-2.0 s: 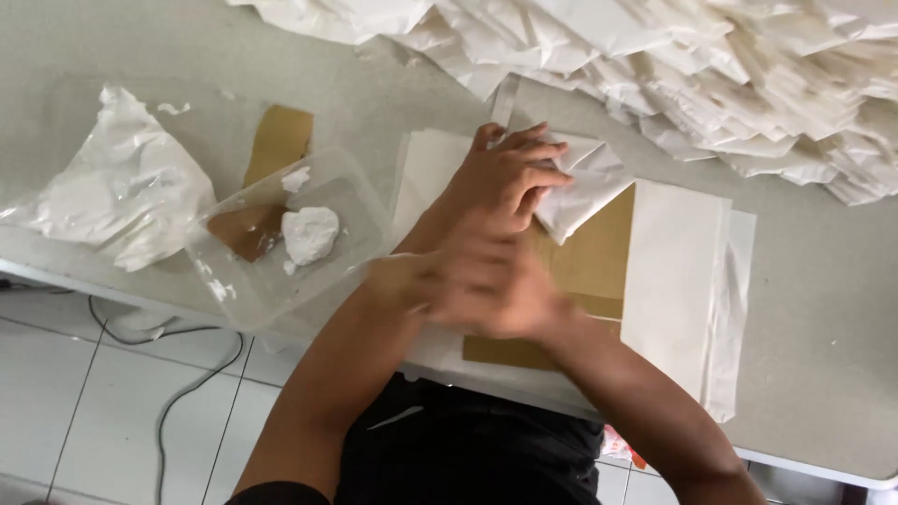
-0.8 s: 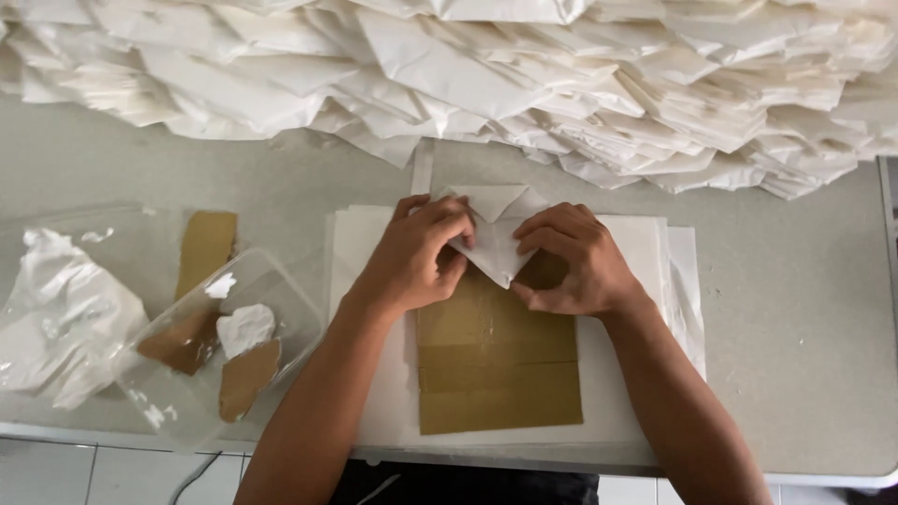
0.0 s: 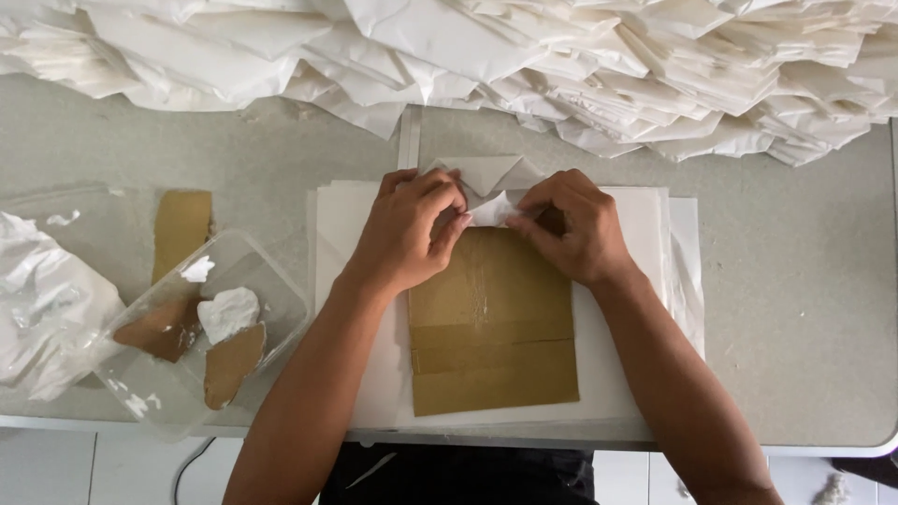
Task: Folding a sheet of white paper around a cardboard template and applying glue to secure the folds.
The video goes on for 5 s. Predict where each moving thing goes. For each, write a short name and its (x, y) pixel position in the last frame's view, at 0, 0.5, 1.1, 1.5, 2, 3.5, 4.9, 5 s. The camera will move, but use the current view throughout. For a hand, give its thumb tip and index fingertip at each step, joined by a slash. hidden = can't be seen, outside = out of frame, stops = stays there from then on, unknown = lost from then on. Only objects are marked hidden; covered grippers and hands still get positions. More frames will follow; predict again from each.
folded white paper sheet: (487, 194) (486, 193) (493, 191) (497, 183) (495, 181) (498, 182) (485, 168) (486, 166)
left hand: (463, 219)/(461, 216) (462, 220)/(456, 216) (494, 214)/(484, 200) (510, 221)/(515, 209) (508, 220)/(522, 212) (495, 229)/(502, 214) (510, 242)/(525, 235) (510, 244)/(526, 241)
right hand: (516, 221)/(520, 210) (513, 218)/(524, 196) (512, 226)/(526, 198) (515, 229)/(523, 202) (518, 226)/(526, 202) (511, 229)/(537, 213) (520, 233)/(532, 194) (518, 233)/(531, 195)

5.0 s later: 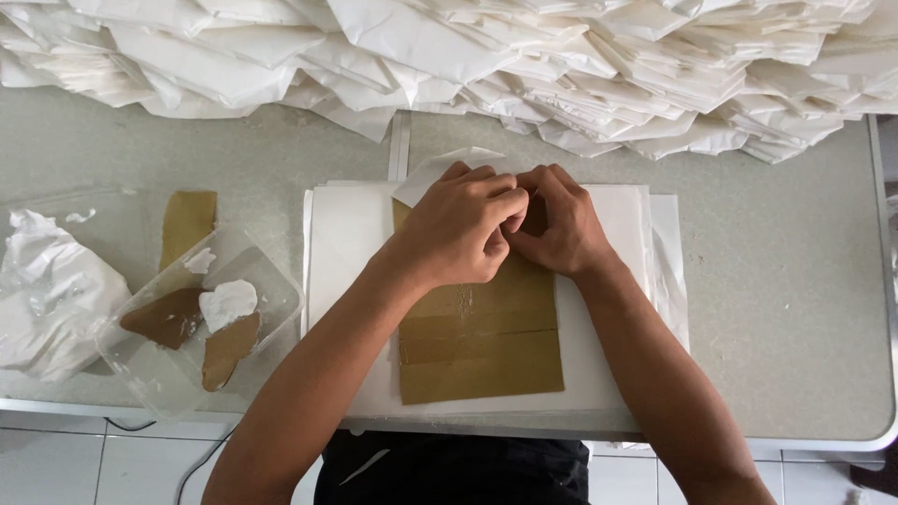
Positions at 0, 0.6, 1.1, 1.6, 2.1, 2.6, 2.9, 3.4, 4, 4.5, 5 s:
folded white paper sheet: (467, 163) (480, 168) (477, 188) (472, 192) (478, 201) (475, 195) (473, 190) (473, 190) (474, 191) (473, 194) (466, 179)
left hand: (489, 235)/(504, 231) (480, 228)/(495, 228) (433, 229)/(457, 203) (422, 211)/(455, 195) (436, 211)/(473, 188) (441, 237)/(447, 220) (453, 218)/(441, 221) (447, 211)/(438, 206) (447, 211)/(459, 206) (468, 225)/(467, 193) (458, 192)/(457, 182)
right hand: (501, 229)/(512, 191) (503, 227)/(510, 194) (517, 218)/(514, 209) (506, 227)/(509, 209) (500, 233)/(499, 185) (503, 228)/(508, 213) (500, 208)/(508, 211) (494, 195)/(502, 197) (491, 196)/(481, 189) (498, 205)/(478, 189) (489, 186)/(484, 187)

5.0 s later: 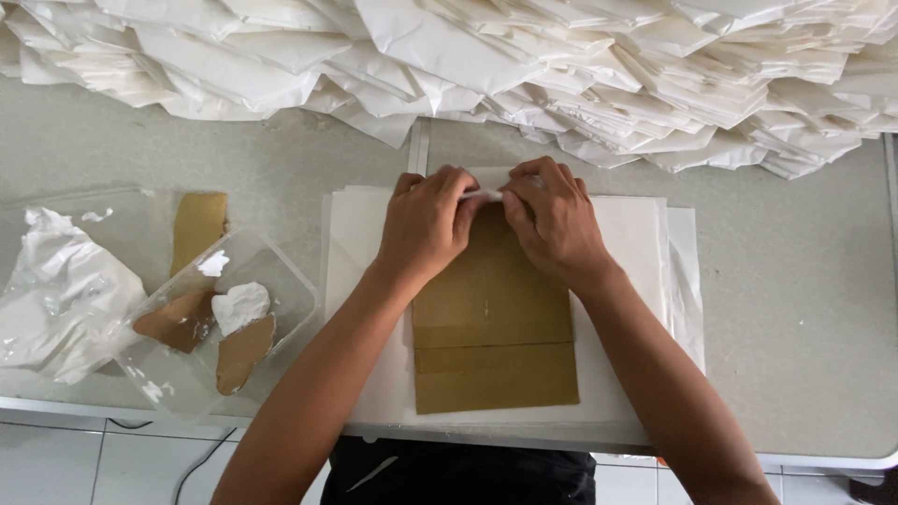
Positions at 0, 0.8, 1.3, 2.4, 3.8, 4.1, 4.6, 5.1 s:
brown cardboard template: (494, 309) (493, 301) (495, 310) (507, 309) (507, 263) (524, 251) (523, 260) (505, 213)
folded white paper sheet: (485, 187) (485, 178) (488, 190) (512, 187) (476, 137) (447, 166) (433, 186) (364, 189)
left hand: (477, 200)/(475, 189) (464, 175)/(459, 168) (463, 160)/(453, 177) (486, 163)/(489, 183) (431, 137)/(433, 156) (419, 156)/(419, 181) (409, 179)/(398, 217) (328, 169)/(339, 205)
right hand: (509, 194)/(503, 195) (500, 166)/(504, 149) (502, 169)/(499, 153) (545, 164)/(546, 153) (528, 158)/(529, 79) (527, 162)/(522, 93) (563, 107)/(563, 144) (591, 89)/(625, 156)

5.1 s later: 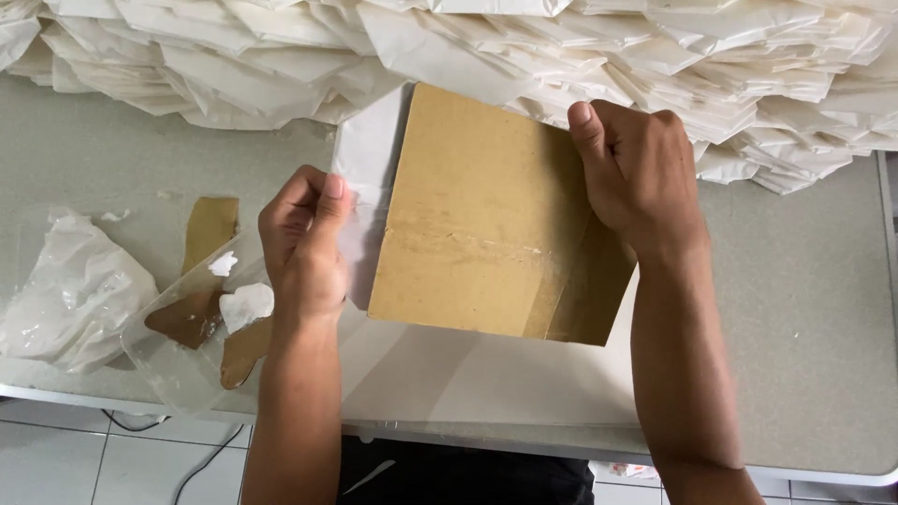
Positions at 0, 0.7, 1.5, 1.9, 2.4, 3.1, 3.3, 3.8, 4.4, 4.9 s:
brown cardboard template: (498, 220) (509, 233) (526, 215) (492, 218) (591, 320) (616, 357) (582, 332) (602, 309) (596, 308) (574, 311)
folded white paper sheet: (368, 196) (374, 206) (395, 196) (363, 192) (383, 230) (379, 266) (375, 246) (415, 262) (433, 263) (437, 301)
left hand: (335, 178)/(344, 211) (342, 189)/(359, 215) (375, 191)/(375, 225) (330, 176)/(331, 221) (265, 193)/(274, 219) (214, 215)/(223, 250) (217, 197)/(221, 239) (301, 230)/(307, 260) (342, 228)/(328, 218) (474, 227)/(469, 212)
right hand: (581, 107)/(615, 170) (603, 100)/(591, 158) (626, 91)/(626, 141) (556, 141)/(537, 116) (592, 226)/(561, 184) (651, 323)/(587, 190) (616, 296)/(579, 225) (550, 221)/(578, 218) (560, 218)/(583, 243) (526, 236)/(550, 248)

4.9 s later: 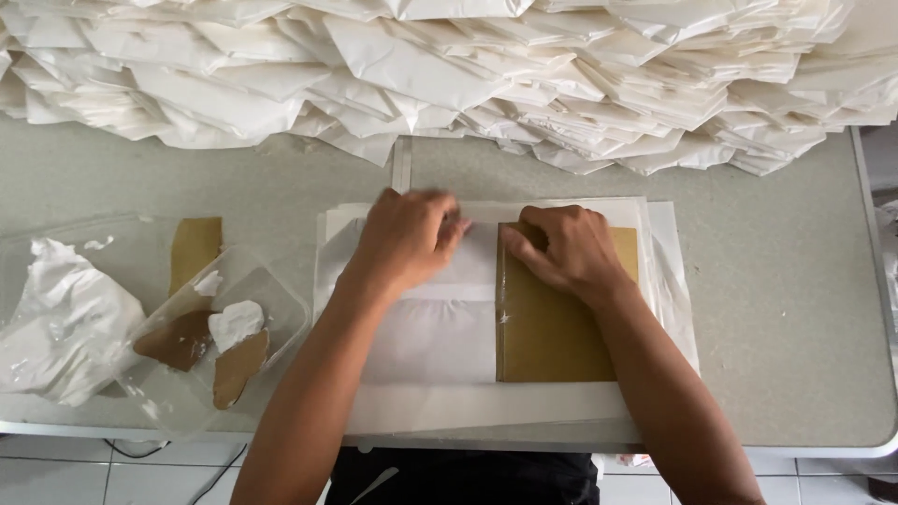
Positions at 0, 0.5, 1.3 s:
left hand: (459, 227)/(453, 213) (457, 219)/(446, 239) (473, 222)/(451, 236)

